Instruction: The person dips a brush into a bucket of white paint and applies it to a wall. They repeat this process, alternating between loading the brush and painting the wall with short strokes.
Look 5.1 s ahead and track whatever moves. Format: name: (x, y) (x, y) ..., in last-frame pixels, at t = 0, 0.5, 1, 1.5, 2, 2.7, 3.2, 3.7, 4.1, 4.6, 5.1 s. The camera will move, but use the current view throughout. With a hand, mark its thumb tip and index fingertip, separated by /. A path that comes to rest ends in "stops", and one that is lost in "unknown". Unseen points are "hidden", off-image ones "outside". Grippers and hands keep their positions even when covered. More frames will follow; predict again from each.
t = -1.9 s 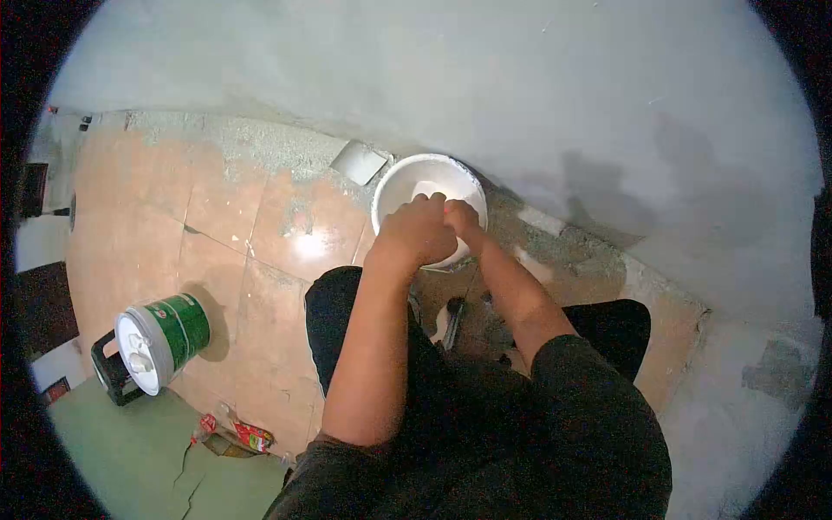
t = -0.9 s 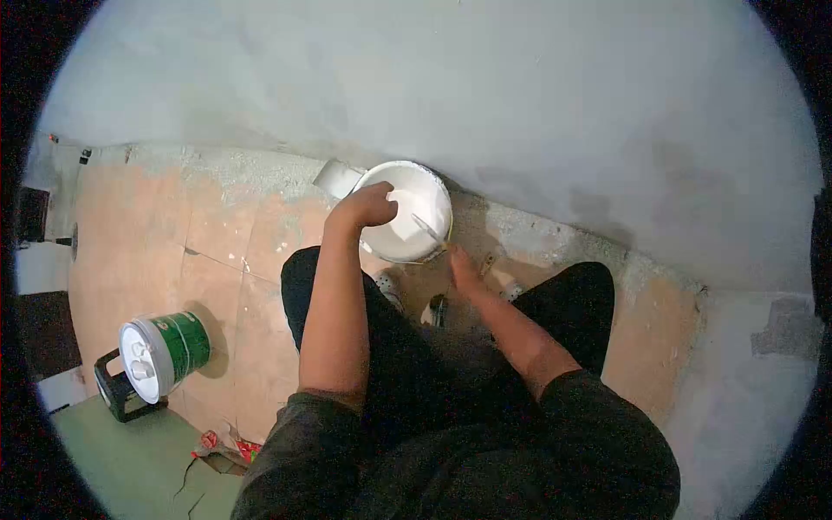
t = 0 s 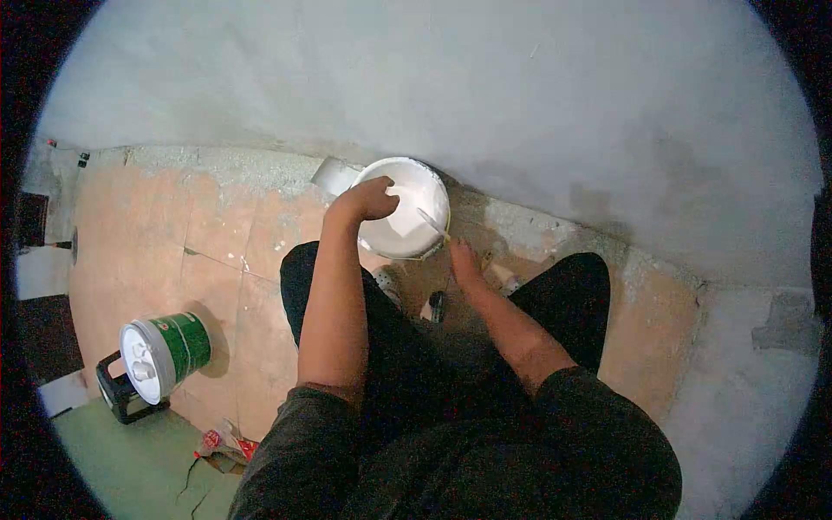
paintbrush with yellow and red handle: (442, 231) (442, 221) (438, 211) (439, 217) (490, 208) (598, 216) (635, 149) (676, 154) (638, 150) (645, 172) (602, 175)
left hand: (394, 200)/(388, 184) (396, 200)/(389, 183) (395, 200)/(388, 184) (395, 200)/(390, 185) (384, 234)/(392, 227) (479, 246)/(467, 239) (543, 230)/(540, 225) (533, 255)/(542, 248) (530, 249)/(538, 244) (529, 240)/(537, 237) (538, 247)/(545, 244)
right hand: (453, 246)/(456, 240) (454, 233)/(456, 230) (448, 219)/(449, 215) (451, 223)/(452, 222) (496, 216)/(489, 222) (593, 233)/(591, 227) (634, 162)/(617, 169) (681, 155)/(659, 168) (639, 157)/(616, 168) (656, 161)/(637, 176) (600, 173)/(584, 186)

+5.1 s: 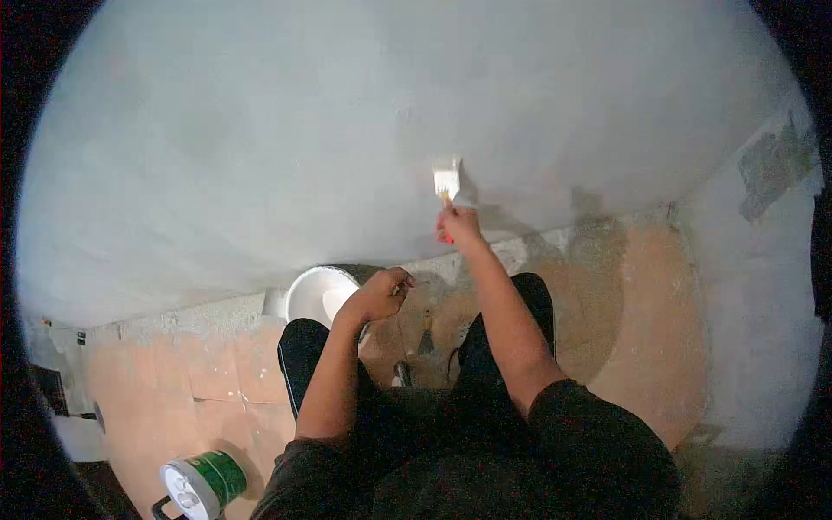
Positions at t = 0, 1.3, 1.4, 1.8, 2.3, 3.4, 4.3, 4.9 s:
paintbrush with yellow and red handle: (447, 199) (450, 223) (459, 190) (474, 135) (439, 193) (414, 132) (416, 226) (397, 132)
left hand: (402, 290)/(411, 284) (411, 288)/(420, 279) (409, 287)/(419, 278) (410, 290)/(421, 280) (402, 290)/(415, 281) (385, 288)/(400, 277) (382, 283)/(398, 269) (400, 279)/(408, 257)
right hand: (442, 199)/(438, 217) (449, 216)/(449, 237) (460, 180)/(458, 205) (481, 136)/(465, 168) (443, 176)/(438, 203) (417, 113)/(409, 140) (413, 217)/(409, 236) (398, 146)/(396, 180)

